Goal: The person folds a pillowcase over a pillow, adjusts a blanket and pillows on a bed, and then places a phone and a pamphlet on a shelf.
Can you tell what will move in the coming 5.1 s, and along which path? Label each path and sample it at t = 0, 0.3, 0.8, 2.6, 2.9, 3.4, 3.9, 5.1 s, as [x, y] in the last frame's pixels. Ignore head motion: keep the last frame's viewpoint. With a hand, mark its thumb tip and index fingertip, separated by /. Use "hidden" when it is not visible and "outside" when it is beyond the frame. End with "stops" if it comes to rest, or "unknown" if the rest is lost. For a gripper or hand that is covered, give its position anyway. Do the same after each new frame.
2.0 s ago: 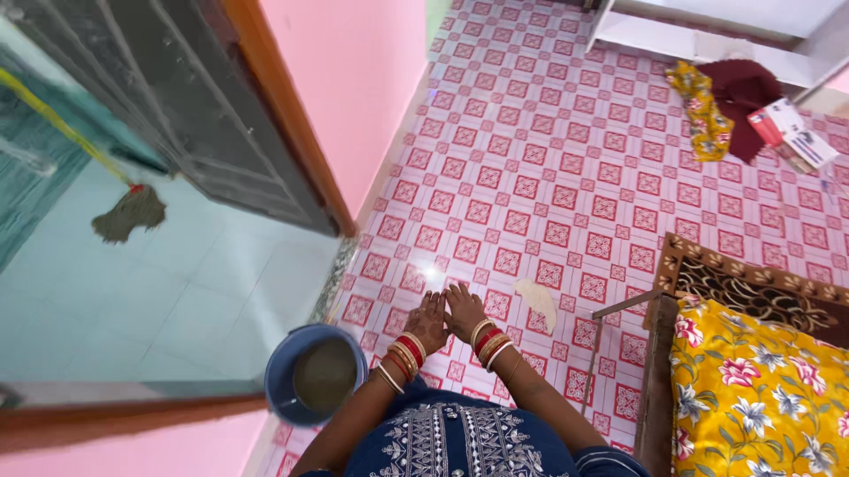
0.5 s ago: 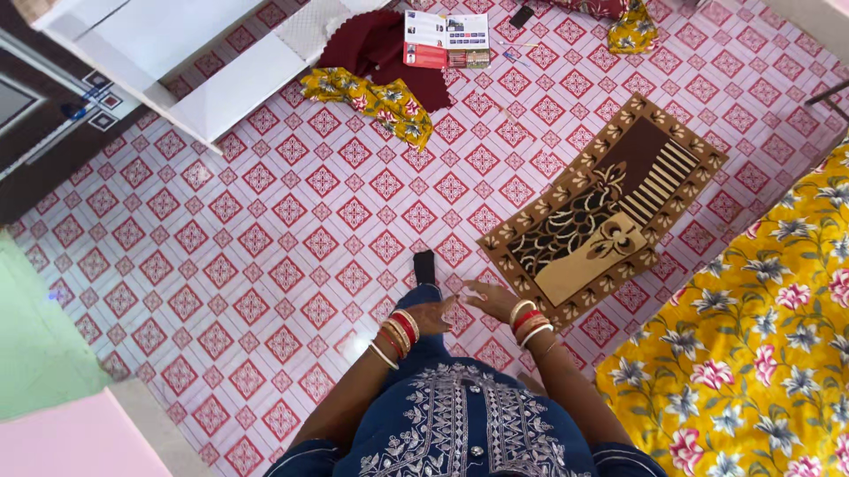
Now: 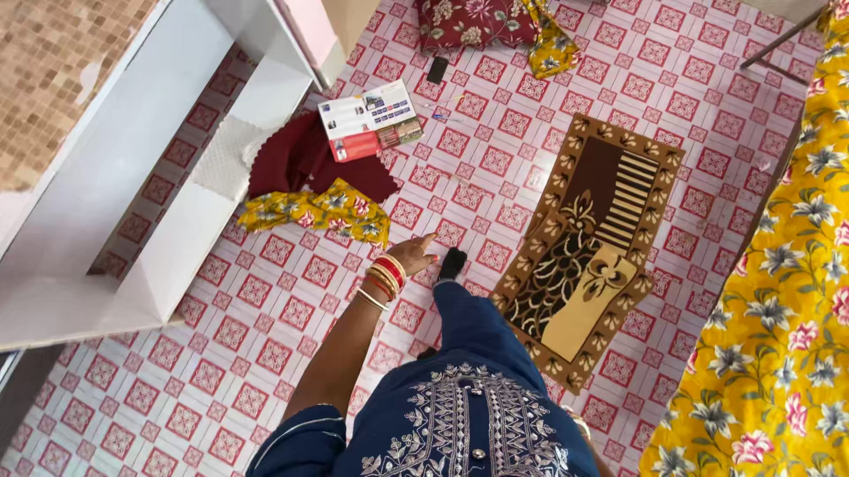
maroon floral pillow: [475, 21] [475, 21] [475, 21] [475, 21] [475, 21] [468, 44] outside outside
yellow floral pillowcase: [550, 46] [550, 46] [550, 46] [514, 11] [485, 70] [467, 74] [455, 5] outside
left hand: [439, 258]/[436, 230] [407, 218]/[399, 208] [421, 116]/[415, 127] outside [452, 37]/[447, 46] [436, 37]/[430, 44] outside outside
right hand: [543, 388]/[547, 386] [548, 259]/[548, 258] [530, 39]/[529, 41] outside outside [473, 13]/[476, 7] outside outside

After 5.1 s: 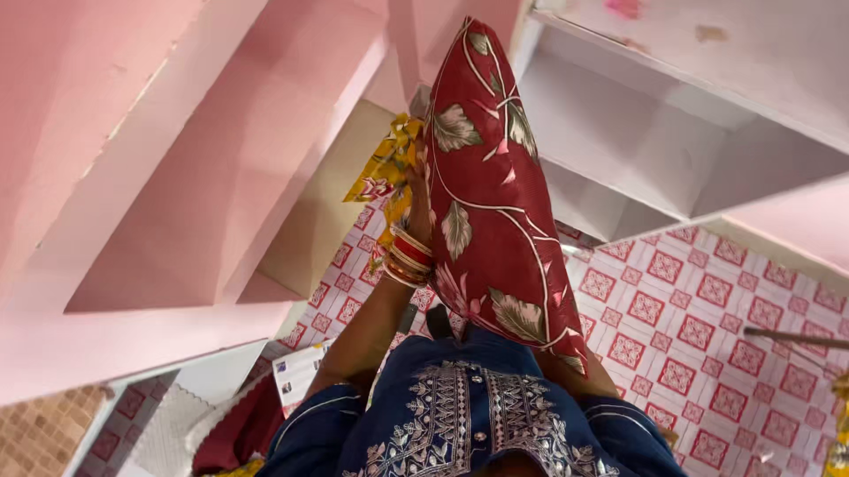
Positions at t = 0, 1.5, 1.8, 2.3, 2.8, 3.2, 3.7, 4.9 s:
maroon floral pillow: [491, 199] outside outside outside outside outside outside outside
yellow floral pillowcase: [391, 166] outside outside outside stops
left hand: [431, 227]/[432, 211] outside outside outside outside outside outside outside
right hand: [494, 212]/[491, 212] outside outside outside outside outside outside outside

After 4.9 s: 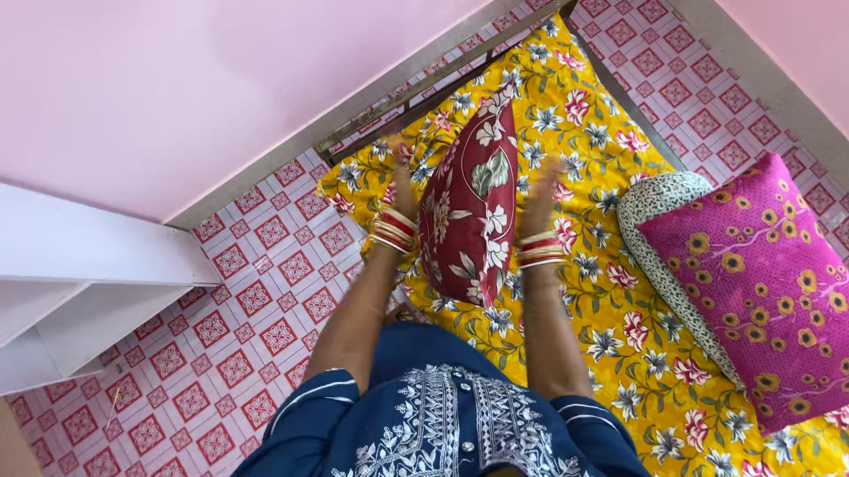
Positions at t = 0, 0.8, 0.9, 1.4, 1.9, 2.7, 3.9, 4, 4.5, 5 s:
maroon floral pillow: [472, 201] [472, 201] [467, 218] [541, 200] [484, 244] stops
yellow floral pillowcase: [405, 192] [405, 192] [405, 192] [405, 192] [405, 192] [402, 198] [443, 29] [478, 43] [516, 185] [516, 193]
left hand: [411, 160]/[411, 138] [389, 198]/[388, 186] [443, 220]/[435, 208] [487, 263]/[459, 203] [434, 259]/[409, 238] [405, 263]/[395, 244] [375, 42]/[379, 14] [389, 54]/[393, 31] [458, 227]/[455, 206] [475, 274]/[476, 252]
right hand: [558, 174]/[557, 160] [583, 225]/[581, 220] [524, 239]/[520, 234] [580, 188]/[593, 188] [509, 265]/[523, 258] [478, 251]/[481, 244] [615, 113]/[613, 104] [624, 163]/[629, 158] [480, 259]/[489, 245] [512, 273]/[523, 261]

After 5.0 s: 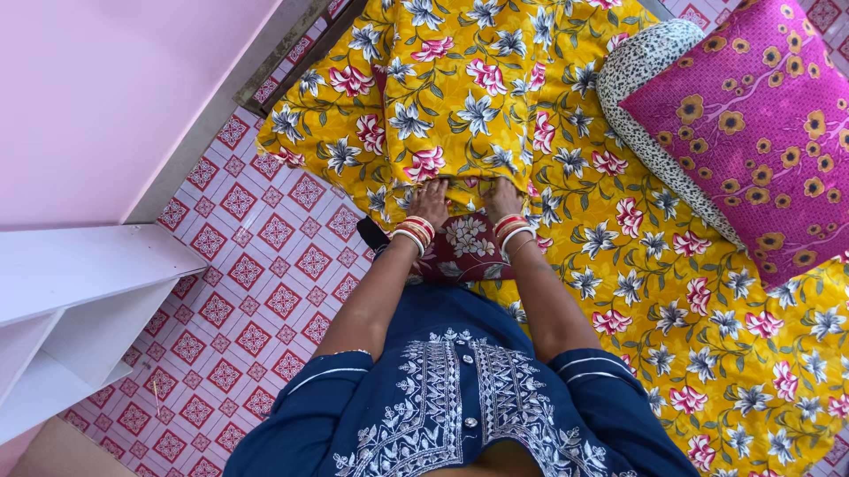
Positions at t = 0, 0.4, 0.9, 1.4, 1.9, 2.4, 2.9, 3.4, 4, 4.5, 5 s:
maroon floral pillow: [463, 248] [463, 248] [463, 248] [463, 248] [463, 248] [463, 248] [463, 248] [463, 248] [459, 174] stops
yellow floral pillowcase: [460, 106] [459, 74] outside outside outside outside outside outside outside outside outside
left hand: [448, 202]/[444, 178] [449, 172]/[438, 168] outside [387, 18]/[397, 22] [394, 76]/[399, 53] [388, 81]/[387, 83] [389, 96]/[389, 102] [418, 135]/[396, 142] [387, 143]/[381, 150] [399, 129]/[400, 117] [421, 156]/[419, 151]
right hand: [487, 190]/[496, 175] [488, 163]/[494, 157] outside [501, 21]/[501, 18] [507, 53]/[502, 50] [507, 102]/[502, 87] [508, 100]/[506, 95] [519, 108]/[519, 95] [399, 153]/[413, 112] [443, 125]/[447, 128] [442, 142]/[444, 124]

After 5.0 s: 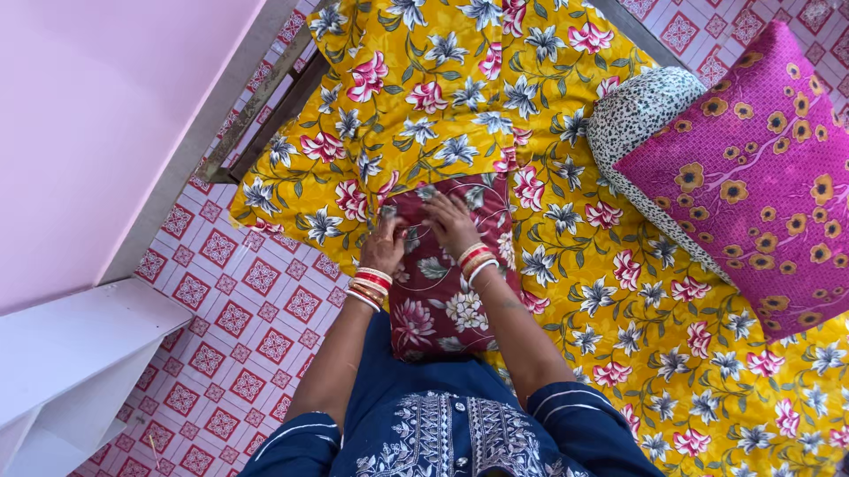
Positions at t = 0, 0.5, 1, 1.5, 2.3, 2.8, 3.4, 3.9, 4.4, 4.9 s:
maroon floral pillow: [448, 262] [459, 263] [448, 284] [447, 294] [484, 275] [462, 286] [463, 304] [449, 314] [460, 296] [460, 296]
yellow floral pillowcase: [427, 99] [444, 111] [435, 119] [431, 125] [449, 128] [445, 132] [451, 154] [433, 156] [455, 163] [454, 161]
left hand: [406, 234]/[403, 228] [485, 172]/[486, 164] [500, 182]/[509, 164] [504, 228]/[518, 218] [467, 208]/[437, 182] [415, 244]/[396, 228] [489, 266]/[489, 257] [511, 248]/[506, 248] [434, 236]/[413, 209] [406, 260]/[371, 237]
right hand: [427, 219]/[427, 202] [475, 220]/[512, 197] [457, 224]/[476, 210] [457, 233]/[464, 219] [459, 228]/[503, 204] [440, 254]/[448, 229] [490, 241]/[501, 226] [453, 269]/[464, 243] [489, 259]/[503, 250] [516, 249]/[533, 241]

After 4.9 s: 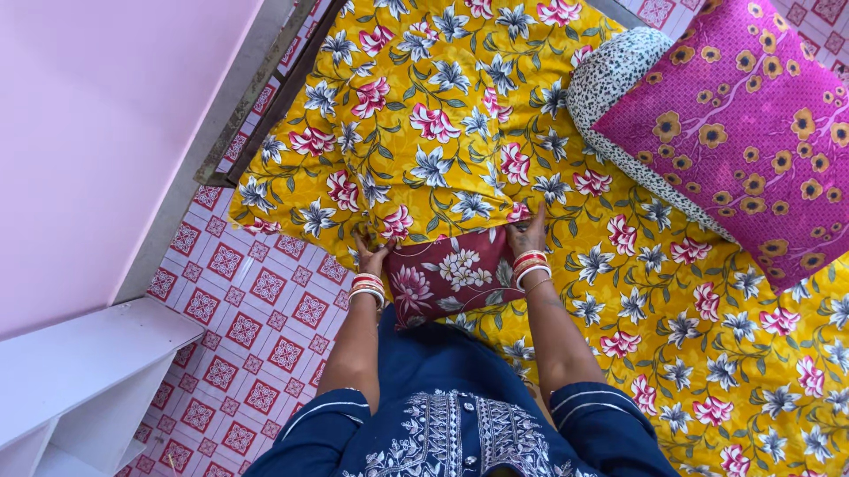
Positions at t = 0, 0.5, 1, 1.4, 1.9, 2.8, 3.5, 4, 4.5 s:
maroon floral pillow: [454, 272] [447, 210] [452, 162] [422, 277] [420, 266] hidden hidden hidden hidden
yellow floral pillowcase: [435, 139] [425, 117] [445, 260] [441, 293] [432, 283] [426, 195] [389, 130] [349, 149] [332, 154]
left hand: [397, 239]/[362, 222] [353, 203]/[343, 186] [279, 179]/[292, 197] [219, 262]/[234, 264] [248, 268]/[220, 248] [337, 243]/[334, 228] [302, 157]/[280, 148] [299, 169]/[264, 143] [274, 160]/[255, 146]
right hand: [504, 220]/[520, 211] [521, 181]/[515, 174] [594, 157]/[580, 143] [655, 198]/[641, 204] [603, 177]/[621, 168] [550, 164]/[538, 141] [449, 214]/[443, 194] [366, 213]/[387, 196] [342, 215]/[359, 202]

